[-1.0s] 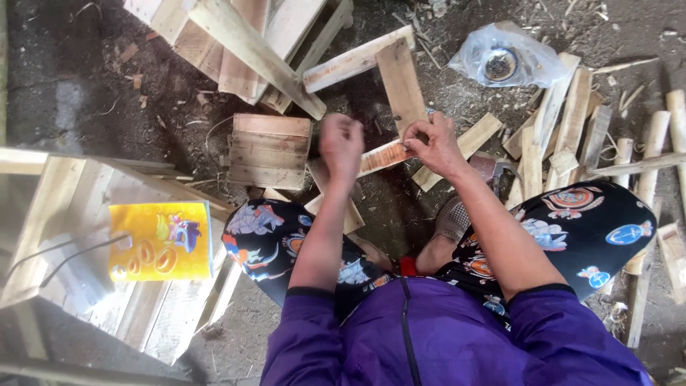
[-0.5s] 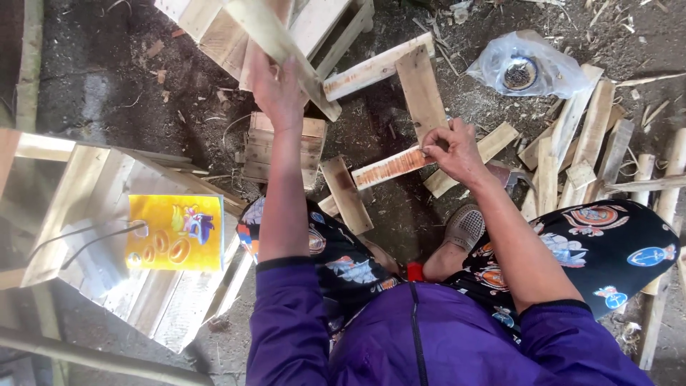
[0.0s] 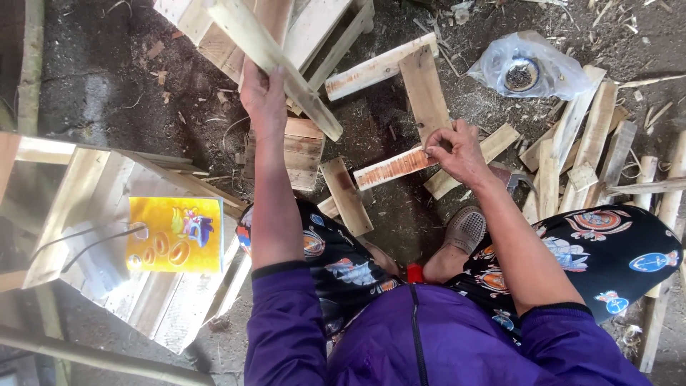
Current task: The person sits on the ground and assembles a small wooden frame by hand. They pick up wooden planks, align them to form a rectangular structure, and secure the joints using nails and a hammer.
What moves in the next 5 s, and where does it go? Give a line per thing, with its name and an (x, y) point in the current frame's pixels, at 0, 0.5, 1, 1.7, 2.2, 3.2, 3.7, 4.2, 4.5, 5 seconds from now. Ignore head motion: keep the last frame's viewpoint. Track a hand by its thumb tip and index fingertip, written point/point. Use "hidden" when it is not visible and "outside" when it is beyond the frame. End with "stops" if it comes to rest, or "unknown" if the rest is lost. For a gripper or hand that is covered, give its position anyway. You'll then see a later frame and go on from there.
partly assembled wooden frame: (423, 92) (419, 90) (419, 97) (420, 107) (422, 106) (424, 71) (432, 70) (430, 74) stops
left hand: (283, 66)/(275, 56) (279, 93)/(240, 82) (402, 146)/(407, 130) (425, 186)/(410, 167) (418, 175)/(407, 161) (417, 146)/(408, 110) (418, 142)/(415, 118) (420, 139)/(415, 116) stops
right hand: (427, 149)/(429, 148) (421, 149)/(424, 145) (421, 154)/(423, 151) (418, 164)/(421, 160) (420, 161)/(422, 156) (423, 118)/(425, 115) (434, 119)/(436, 115) (447, 127)/(443, 125) (440, 128)/(431, 121) (429, 119)/(424, 116)

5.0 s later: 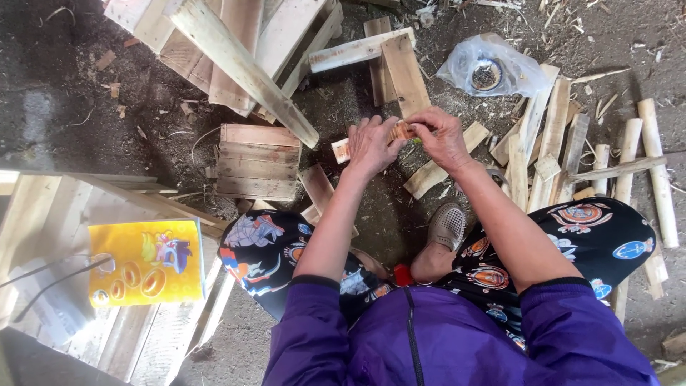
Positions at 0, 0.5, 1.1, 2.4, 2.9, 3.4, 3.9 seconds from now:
right hand: (411, 124)/(406, 122) (408, 131)/(403, 128) (408, 130)/(405, 131) (405, 128)/(404, 128) (431, 125)/(429, 122) (461, 128)/(452, 121) (433, 136)/(424, 131)

